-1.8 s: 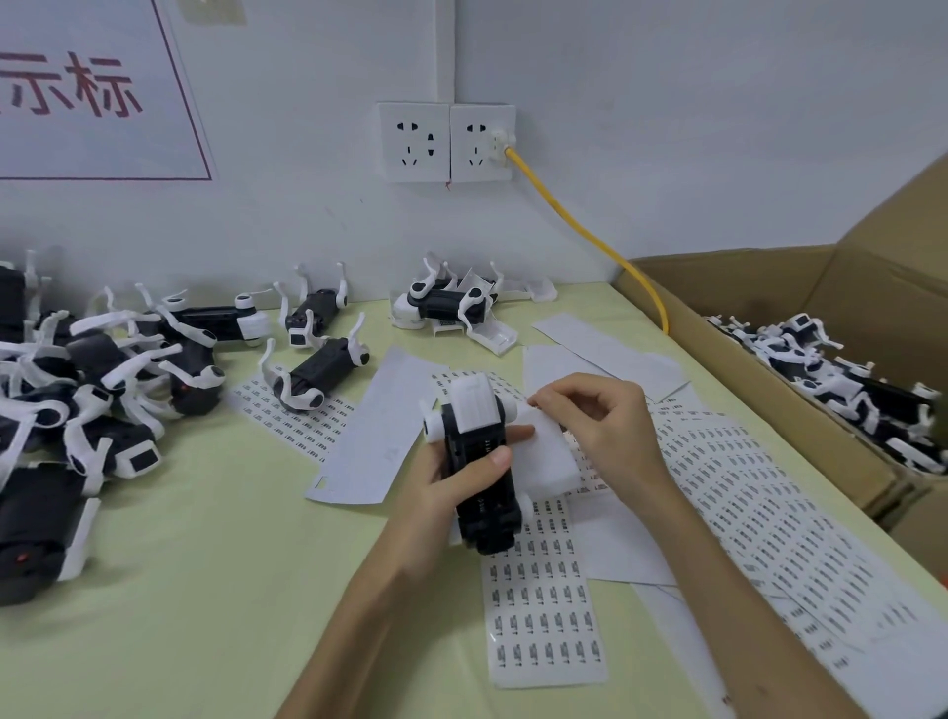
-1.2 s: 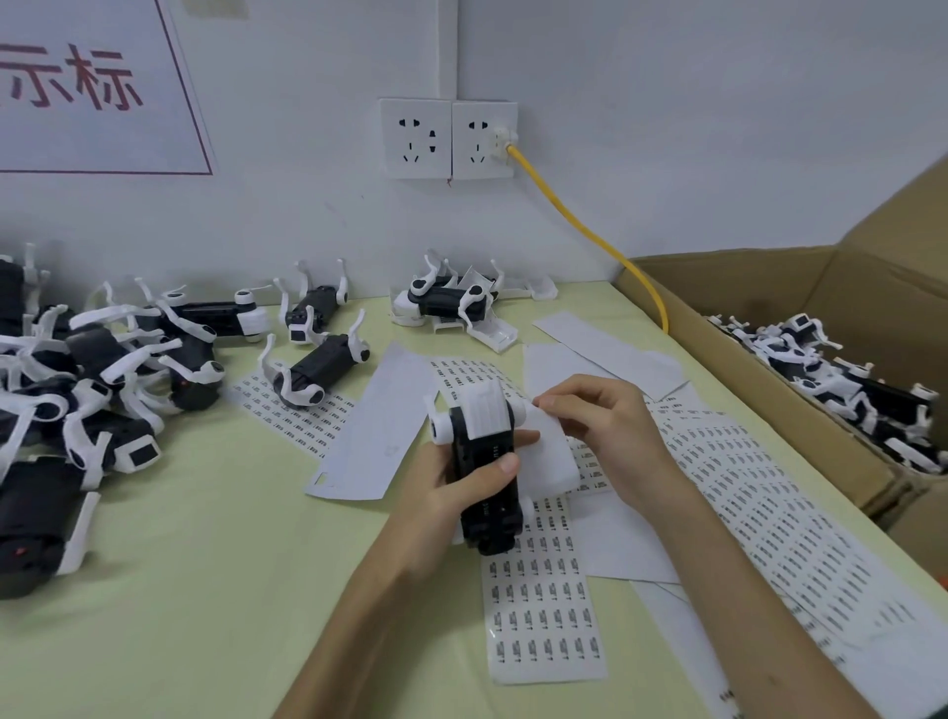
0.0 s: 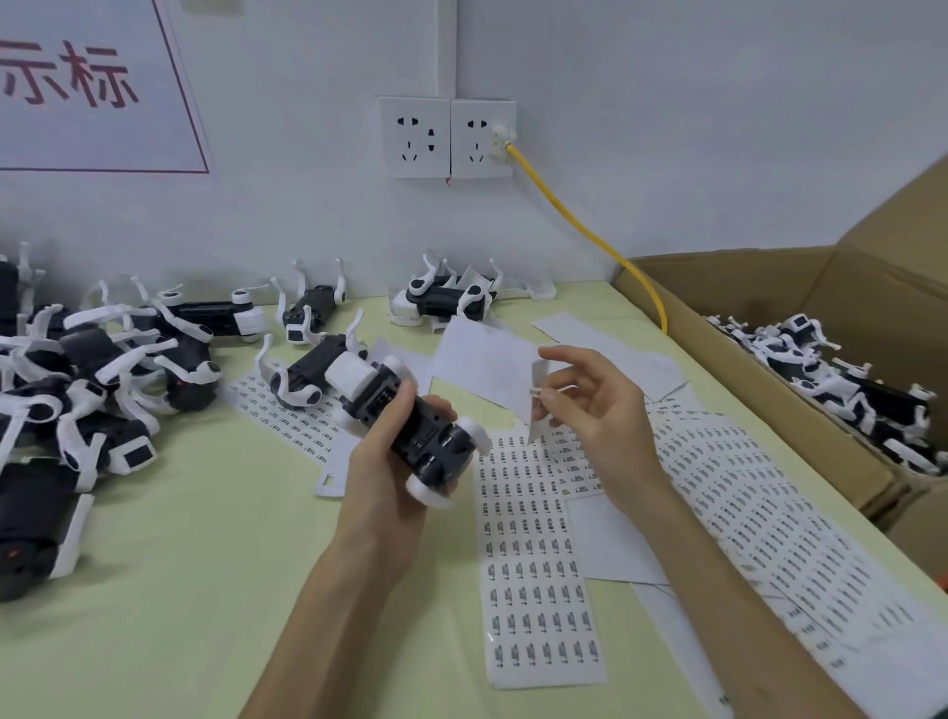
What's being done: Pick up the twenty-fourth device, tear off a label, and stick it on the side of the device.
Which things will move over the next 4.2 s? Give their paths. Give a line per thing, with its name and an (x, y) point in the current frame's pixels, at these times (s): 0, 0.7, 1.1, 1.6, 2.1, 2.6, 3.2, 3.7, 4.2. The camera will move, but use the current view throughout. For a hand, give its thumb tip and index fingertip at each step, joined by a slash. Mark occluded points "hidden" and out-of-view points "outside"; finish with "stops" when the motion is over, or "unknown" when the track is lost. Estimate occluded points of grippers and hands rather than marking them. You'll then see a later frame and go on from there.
black and white robot dog toy: (407, 427) (434, 440) (415, 435) (423, 440) (420, 426) (431, 398) (443, 398) (454, 401) (459, 415)
small white printed label: (539, 374) (488, 439) (479, 418) (485, 422) (570, 345) (547, 279) (463, 418) (479, 417) (485, 428)
left hand: (429, 388)/(451, 414) (485, 438)/(468, 433) (473, 422)/(450, 415) (480, 425)/(458, 421) (439, 397)/(456, 406) (425, 395)/(452, 385) (461, 397)/(469, 421) (467, 403)/(469, 446) (493, 423)/(479, 429)
right hand: (539, 392)/(539, 354) (489, 434)/(490, 378) (479, 428)/(474, 428) (485, 423)/(482, 428) (574, 349)/(570, 345) (590, 346)/(555, 292) (475, 495)/(455, 427) (486, 492)/(467, 426) (492, 489)/(476, 433)

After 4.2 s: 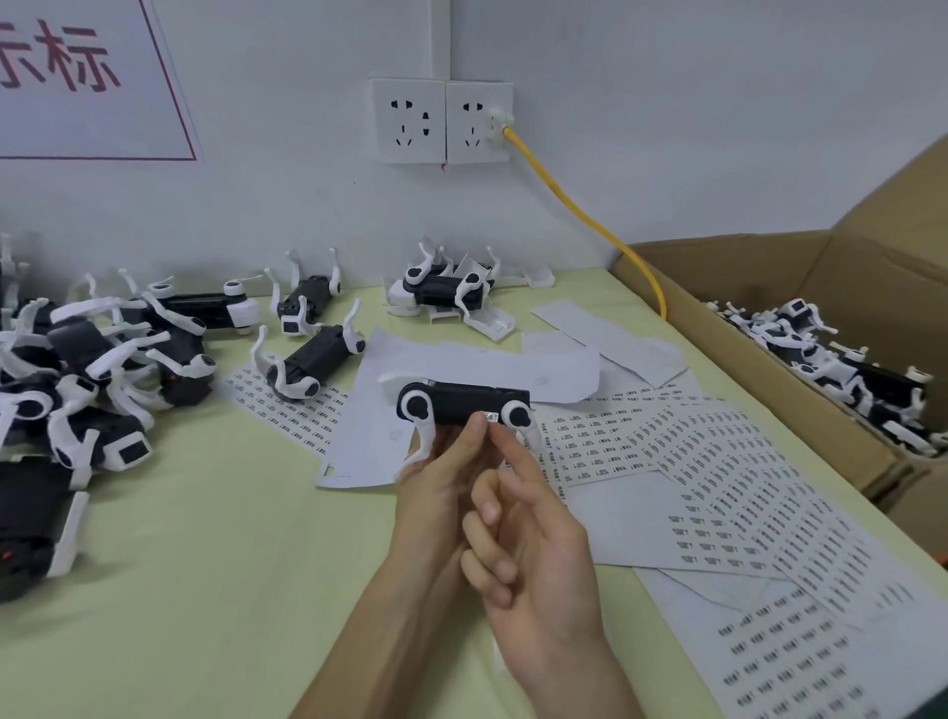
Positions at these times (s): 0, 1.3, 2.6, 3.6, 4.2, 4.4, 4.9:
black and white robot dog toy: (462, 405) (461, 416) (459, 412) (458, 411) (472, 398) (458, 407) (492, 384)
small white printed label: (489, 417) (489, 427) (477, 416) (480, 424) (491, 410) (498, 402) (513, 382)
left hand: (497, 412)/(482, 419) (489, 426)/(486, 480) (474, 414)/(487, 414) (479, 421)/(488, 415) (488, 421)/(494, 414) (478, 415)/(482, 405) (499, 431)/(496, 399)
right hand: (498, 479)/(480, 422) (497, 474)/(474, 439) (521, 388)/(507, 379) (507, 411)/(485, 404) (520, 398)/(493, 401) (502, 417)/(484, 398) (535, 376)/(522, 383)

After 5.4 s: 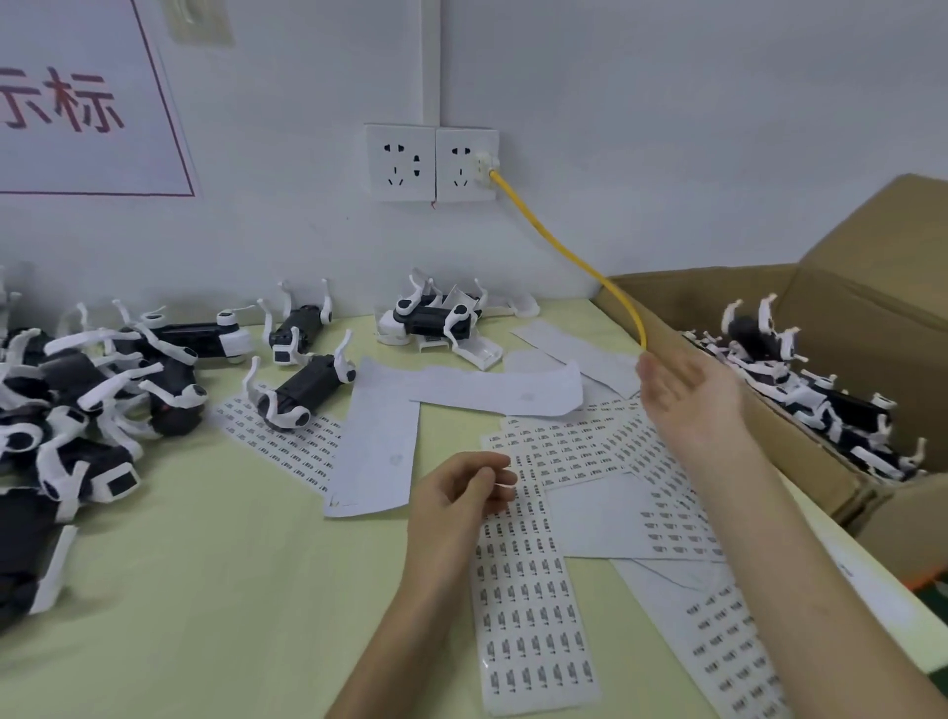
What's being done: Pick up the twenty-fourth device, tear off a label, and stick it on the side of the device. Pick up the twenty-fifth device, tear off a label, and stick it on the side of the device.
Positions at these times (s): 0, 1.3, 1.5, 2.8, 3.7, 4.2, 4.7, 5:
black and white robot dog toy: (307, 388) (305, 340) (379, 352) (426, 425) (394, 424) stops
partly used white label sheet: (474, 390) (474, 390) (474, 390) (474, 390) (474, 390) (474, 390) (513, 363) (504, 421)
left hand: (479, 476)/(506, 467) (323, 367)/(296, 392) (373, 356)/(397, 386) (428, 417)/(452, 409) (356, 401)/(408, 440) (368, 404)/(392, 489) (355, 401)/(391, 466) (369, 406)/(431, 406)
right hand: (680, 360)/(660, 354) (531, 413)/(511, 416) (535, 403)/(520, 396) (463, 438)/(459, 408) (495, 457)/(503, 437) (567, 429)/(564, 369) (604, 369)/(598, 361) (574, 399)/(564, 398)

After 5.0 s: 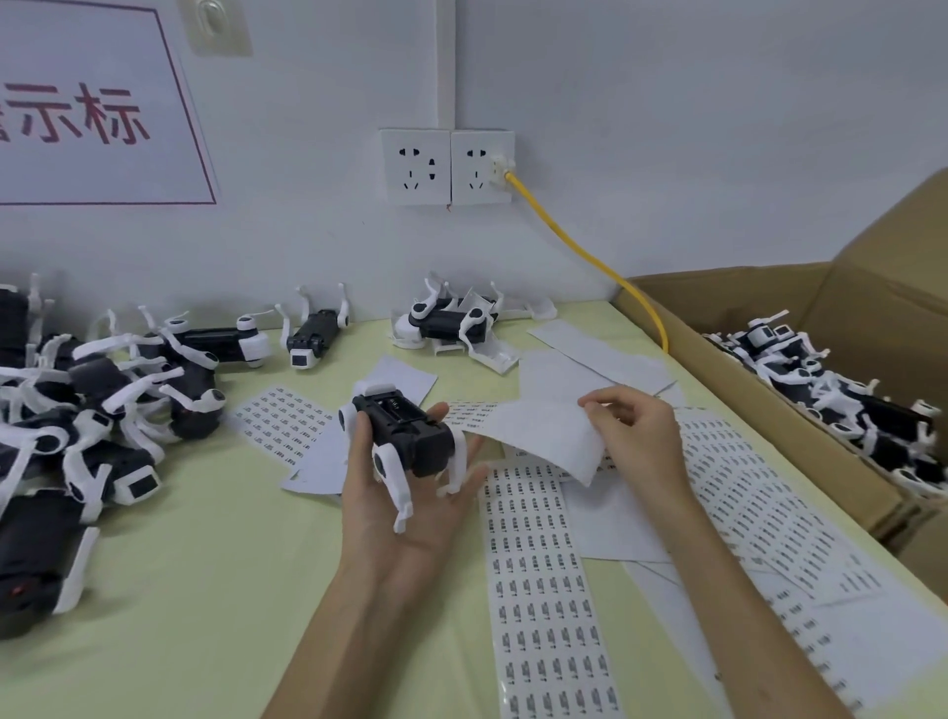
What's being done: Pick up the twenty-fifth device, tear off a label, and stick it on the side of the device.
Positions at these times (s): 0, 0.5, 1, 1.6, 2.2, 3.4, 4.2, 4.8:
black and white robot dog toy: (403, 430) (449, 448) (452, 446) (474, 455) (481, 455) (436, 437) (454, 448) (465, 446)
partly used white label sheet: (518, 428) (520, 457) (541, 484) (537, 509) (543, 511) (517, 498) stops
small white printed label: hidden hidden hidden hidden hidden (505, 440) (506, 434) (519, 418)
left hand: (382, 411)/(444, 412) (428, 421)/(464, 418) (432, 420)/(444, 402) (463, 432)/(504, 442) (476, 421)/(514, 446) (415, 403)/(451, 409) (441, 418)/(468, 394) (448, 427)/(486, 420)
right hand: (592, 405)/(581, 404) (500, 438)/(484, 427) (503, 446)/(506, 427) (506, 448)/(526, 453) (520, 445)/(520, 456) (516, 441)/(506, 420) (509, 428)/(516, 423) (519, 421)/(522, 431)

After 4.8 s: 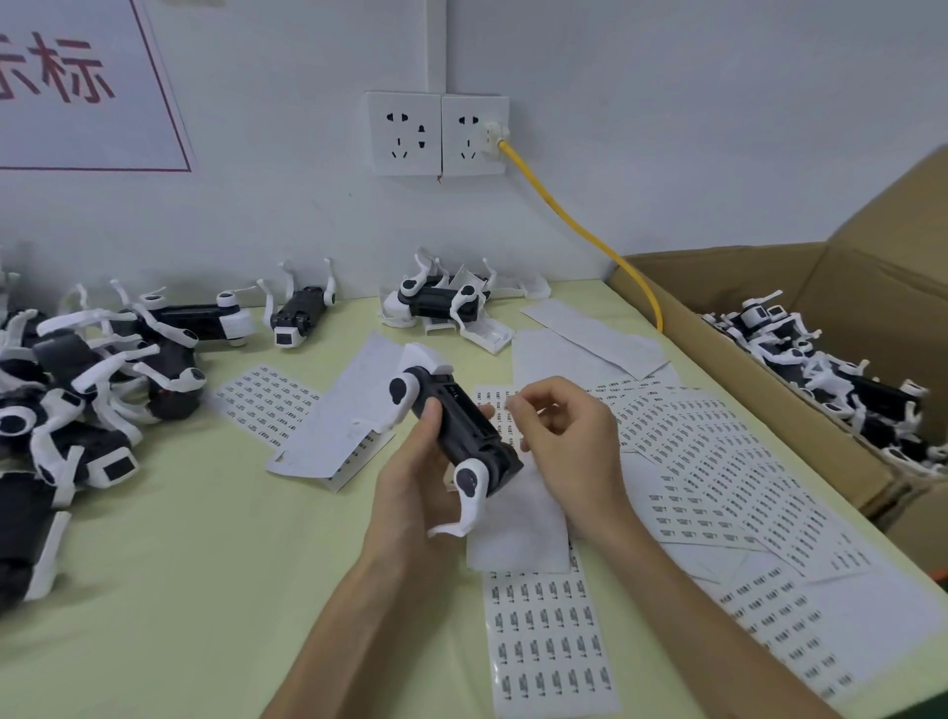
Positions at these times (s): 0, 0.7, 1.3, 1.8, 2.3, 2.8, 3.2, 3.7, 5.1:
black and white robot dog toy: (456, 426) (423, 401) (448, 403) (457, 410) (458, 411) (459, 416) (454, 421) (423, 411) (449, 410)
small white printed label: (512, 397) (523, 309) (481, 425) (483, 424) (485, 427) (488, 429) (484, 433) hidden hidden
left hand: (439, 406)/(479, 399) (428, 399)/(450, 411) (482, 421)/(484, 413) (492, 429)/(487, 429) (490, 431)/(483, 426) (492, 432)/(474, 444) (485, 433)/(480, 444) (449, 416)/(458, 440) (462, 410)/(495, 439)
right hand: (512, 401)/(515, 411) (574, 369)/(537, 319) (473, 509)/(465, 426) (475, 506)/(473, 427) (477, 504)/(472, 431) (482, 503)/(475, 435) (476, 499)/(471, 442) (495, 520)/(475, 478) (482, 418)/(467, 397)

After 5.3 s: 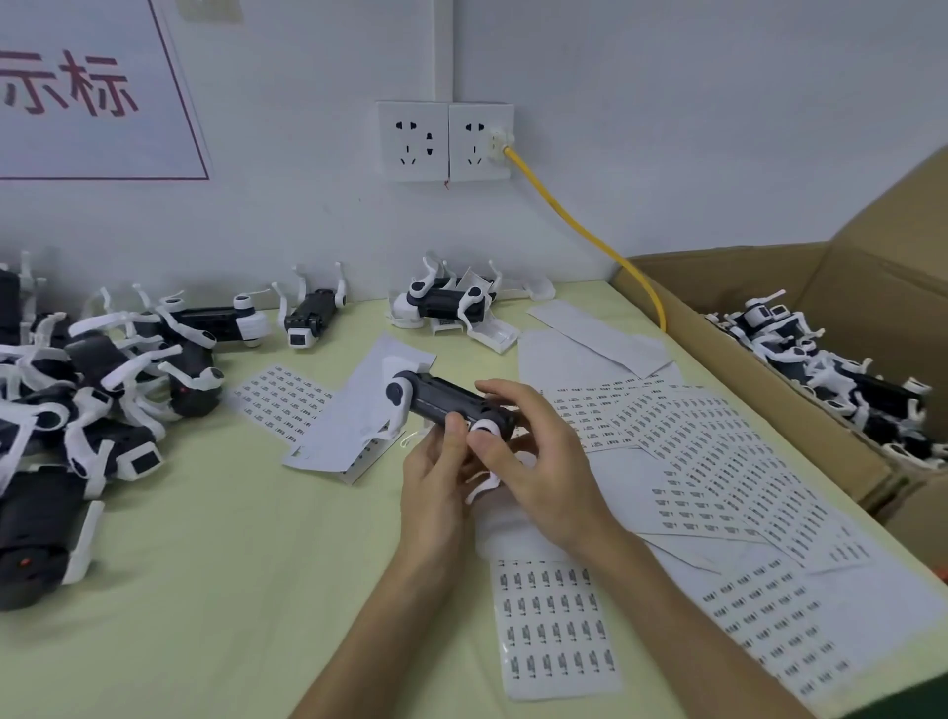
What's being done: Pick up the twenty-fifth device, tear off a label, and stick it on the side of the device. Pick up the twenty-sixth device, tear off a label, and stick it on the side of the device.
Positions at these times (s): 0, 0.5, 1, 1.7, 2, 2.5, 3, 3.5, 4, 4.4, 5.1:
black and white robot dog toy: (452, 406) (462, 407) (731, 278) hidden hidden hidden hidden hidden hidden hidden hidden
black and white robot dog toy: (104, 363) (104, 363) (104, 363) (104, 363) (100, 365) (296, 350) (497, 353) (478, 354) (453, 390) (492, 395) (472, 403)
left hand: (459, 410)/(496, 418) (475, 438)/(501, 430) (486, 442)/(502, 422) (399, 401)/(408, 373) (212, 377)/(159, 360) (288, 328)/(286, 317) (451, 391)/(454, 386) (441, 387)/(452, 374) (438, 392)/(476, 387) (487, 406)/(511, 398) (459, 390)/(490, 382)
right hand: (472, 428)/(473, 389) (483, 415)/(483, 412) (766, 296)/(725, 314) (505, 419)/(485, 423) (509, 418)/(489, 421) (511, 417)/(491, 421) (522, 371)/(490, 370) (488, 407)/(493, 353) (477, 418)/(482, 393) (493, 402)/(520, 401) (502, 394)/(480, 376)

